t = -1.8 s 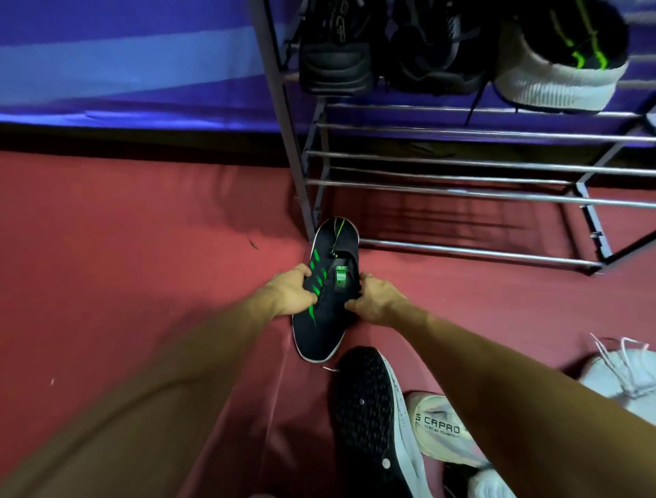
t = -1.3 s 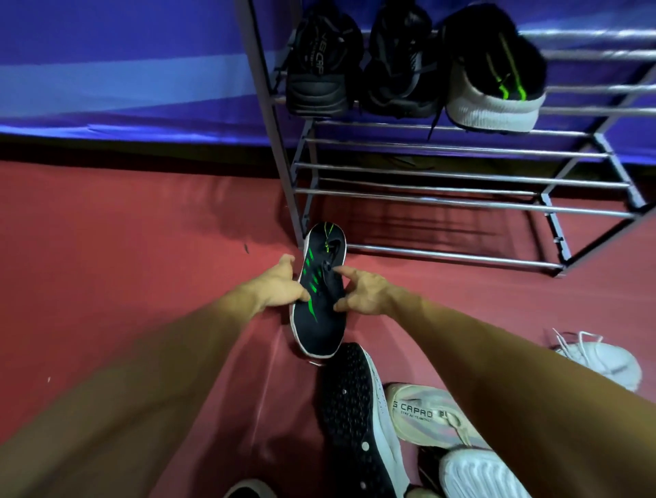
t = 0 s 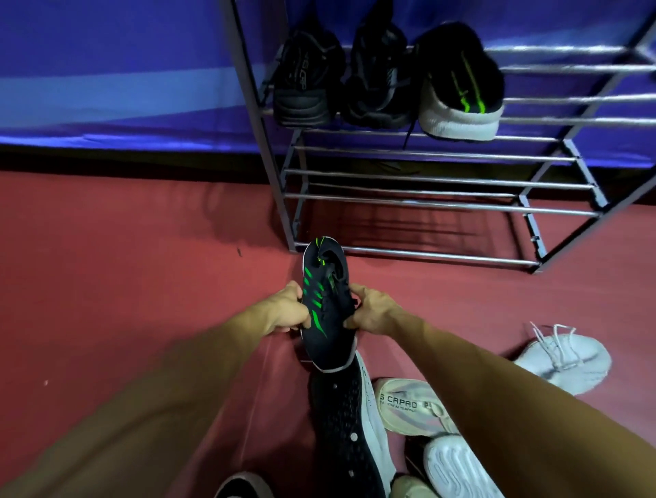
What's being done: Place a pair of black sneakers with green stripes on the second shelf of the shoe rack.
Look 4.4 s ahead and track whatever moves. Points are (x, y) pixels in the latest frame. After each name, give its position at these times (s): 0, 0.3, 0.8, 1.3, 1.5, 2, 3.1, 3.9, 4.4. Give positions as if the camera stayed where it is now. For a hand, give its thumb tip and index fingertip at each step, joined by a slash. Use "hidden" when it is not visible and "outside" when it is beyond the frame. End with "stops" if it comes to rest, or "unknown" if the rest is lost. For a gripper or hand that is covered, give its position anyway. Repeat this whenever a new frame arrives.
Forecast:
black sneaker with green stripes: (328, 303) (390, 300) (530, 252) (554, 149) (548, 126) (542, 122) (531, 93) (523, 75) (523, 75)
left hand: (306, 324)/(303, 299) (374, 324)/(365, 294) (527, 290)/(516, 249) (552, 173)/(532, 137) (598, 181)/(534, 123) (593, 198)/(556, 145) (562, 162)/(527, 77) (538, 198)/(532, 136) (540, 329)/(530, 297)
right hand: (345, 323)/(339, 289) (421, 339)/(408, 292) (623, 321)/(595, 262) outside/(650, 146) (648, 136)/(638, 121) (611, 142)/(609, 126) (598, 153)/(595, 133) (600, 176)/(597, 174) (573, 328)/(578, 342)

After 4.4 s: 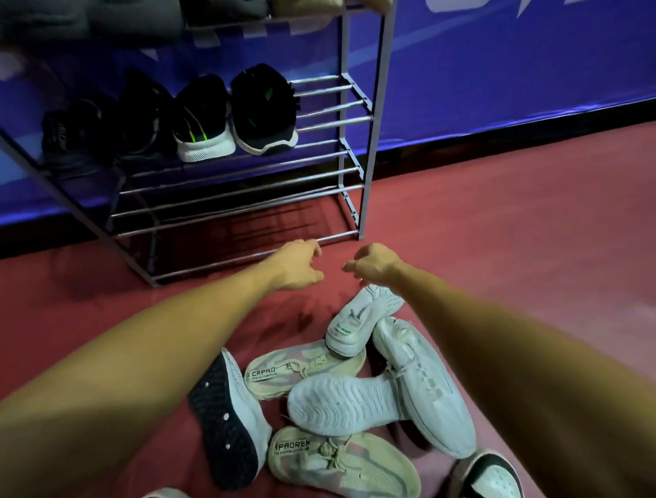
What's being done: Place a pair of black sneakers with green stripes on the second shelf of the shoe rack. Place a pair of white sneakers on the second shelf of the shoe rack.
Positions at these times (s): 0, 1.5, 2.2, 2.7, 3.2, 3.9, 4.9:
white sneaker with green heel mark: (362, 318) (348, 214) (322, 100) (312, 96) (311, 95) (314, 95) (317, 105)
left hand: (323, 274)/(317, 255) (339, 213)/(326, 213) (313, 132)/(301, 109) (334, 145)/(304, 113) (332, 131)/(299, 115) (312, 135)/(294, 113) (327, 295)/(323, 278)
right hand: (341, 265)/(353, 274) (358, 217)/(364, 218) (337, 109)/(349, 121) (332, 104)/(333, 117) (333, 139)/(329, 114) (333, 130)/(340, 134) (354, 285)/(368, 283)

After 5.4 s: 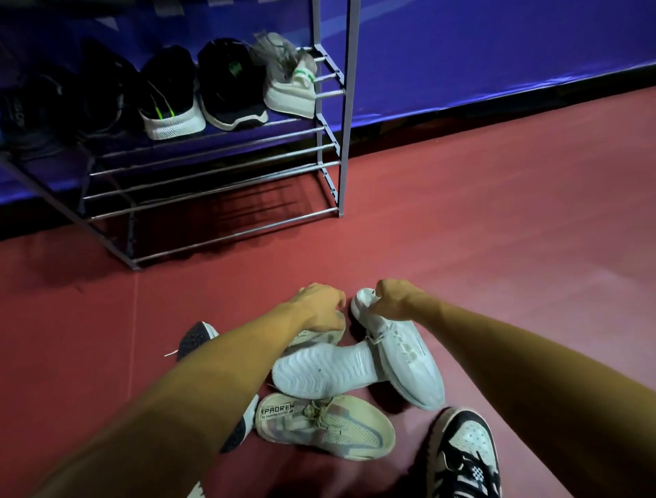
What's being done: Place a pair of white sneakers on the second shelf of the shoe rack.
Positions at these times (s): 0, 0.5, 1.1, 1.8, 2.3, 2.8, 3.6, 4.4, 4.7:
white sneaker with black sole: (201, 342) (201, 342) (201, 342) (204, 381) (206, 376) (240, 302) (224, 114) (200, 65) (226, 43)
left hand: (338, 320)/(342, 308) (322, 322)/(320, 310) (257, 353)/(252, 336) (191, 401)/(189, 376) (198, 380)/(201, 370) (259, 293)/(233, 282) (214, 121)/(205, 122) (176, 98)/(156, 74) (218, 82)/(211, 68)
right hand: (370, 303)/(379, 299) (337, 317)/(347, 313) (265, 349)/(277, 330) (212, 366)/(224, 346) (207, 356)/(229, 348) (236, 267)/(260, 282) (259, 128)/(266, 132) (253, 82)/(245, 79) (276, 69)/(270, 70)

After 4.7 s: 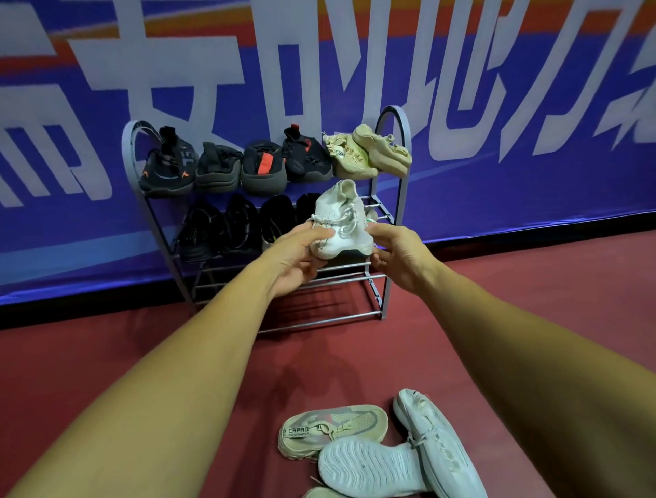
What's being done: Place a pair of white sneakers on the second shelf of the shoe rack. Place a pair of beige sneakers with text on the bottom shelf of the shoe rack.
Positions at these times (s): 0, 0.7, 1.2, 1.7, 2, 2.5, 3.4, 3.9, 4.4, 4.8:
white sneaker with black sole: (341, 221) (367, 205) (376, 205) (380, 203) (380, 204) (380, 220) stops
beige sneaker with text: (332, 428) (332, 428) (332, 428) (332, 428) (332, 428) (332, 428) (332, 428) (315, 430) (317, 426) (298, 387)
left hand: (334, 238)/(331, 232) (372, 210)/(346, 206) (389, 219)/(366, 212) (381, 220)/(370, 206) (379, 231)/(369, 212) (363, 273)/(358, 258) (295, 385)/(292, 371) (291, 424)/(290, 410) (303, 418)/(301, 409) (280, 388)/(275, 379)
right hand: (364, 232)/(359, 230) (388, 213)/(384, 217) (397, 213)/(392, 216) (403, 216)/(396, 228) (399, 217)/(400, 240) (382, 272)/(390, 278) (313, 373)/(326, 359) (309, 421)/(313, 415) (307, 409)/(312, 406) (291, 371)/(287, 366)

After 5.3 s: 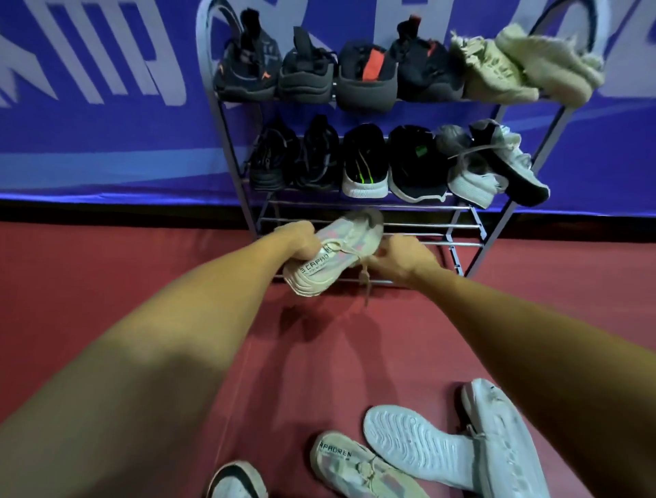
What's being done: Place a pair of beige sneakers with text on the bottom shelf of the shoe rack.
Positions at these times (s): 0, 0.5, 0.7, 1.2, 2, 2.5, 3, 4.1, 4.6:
beige sneaker with text: (334, 252) (299, 230) (290, 226) (288, 222) stops
beige sneaker with text: (364, 471) (364, 471) (364, 471) (364, 471) (364, 471) (364, 471) (364, 471) (356, 422) (372, 318)
left hand: (315, 247)/(308, 251) (283, 229)/(286, 230) (271, 226)/(274, 227) (280, 236)/(269, 226) (286, 263)/(280, 256) (332, 347)/(332, 338) (338, 416)/(340, 401) (340, 372)/(344, 363) (340, 306)/(333, 309)
right hand: (360, 259)/(379, 264) (308, 259)/(304, 240) (296, 250)/(297, 239) (286, 250)/(299, 223) (301, 276)/(316, 258) (336, 386)/(353, 364) (336, 443)/(354, 423) (359, 386)/(359, 388) (353, 298)/(350, 298)

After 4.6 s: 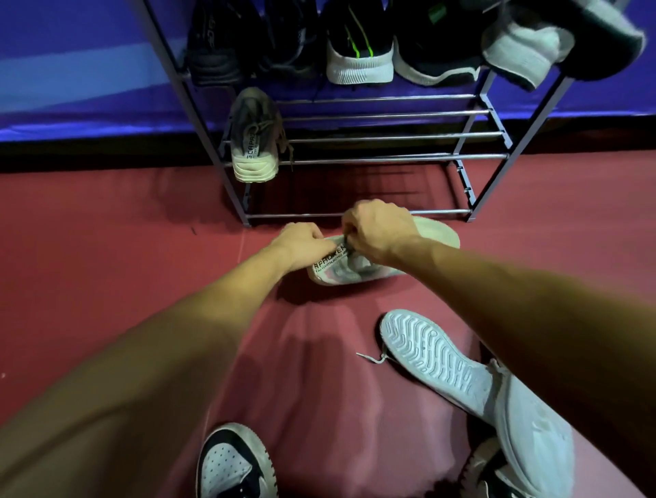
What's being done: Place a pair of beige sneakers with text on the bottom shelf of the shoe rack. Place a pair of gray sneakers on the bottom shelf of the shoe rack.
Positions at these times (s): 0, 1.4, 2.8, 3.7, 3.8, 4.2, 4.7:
beige sneaker with text: (379, 253) (326, 186) (306, 136) (305, 130) stops
left hand: (334, 244)/(324, 248) (319, 194)/(316, 202) (298, 175)/(288, 153) (322, 200)/(305, 185) (338, 214)/(325, 202) (382, 284)/(375, 274) (390, 322)/(387, 315)
right hand: (350, 232)/(346, 233) (342, 157)/(339, 158) (320, 172)/(332, 153) (369, 204)/(373, 202) (383, 220)/(388, 220) (410, 286)/(420, 284) (418, 320)/(427, 329)

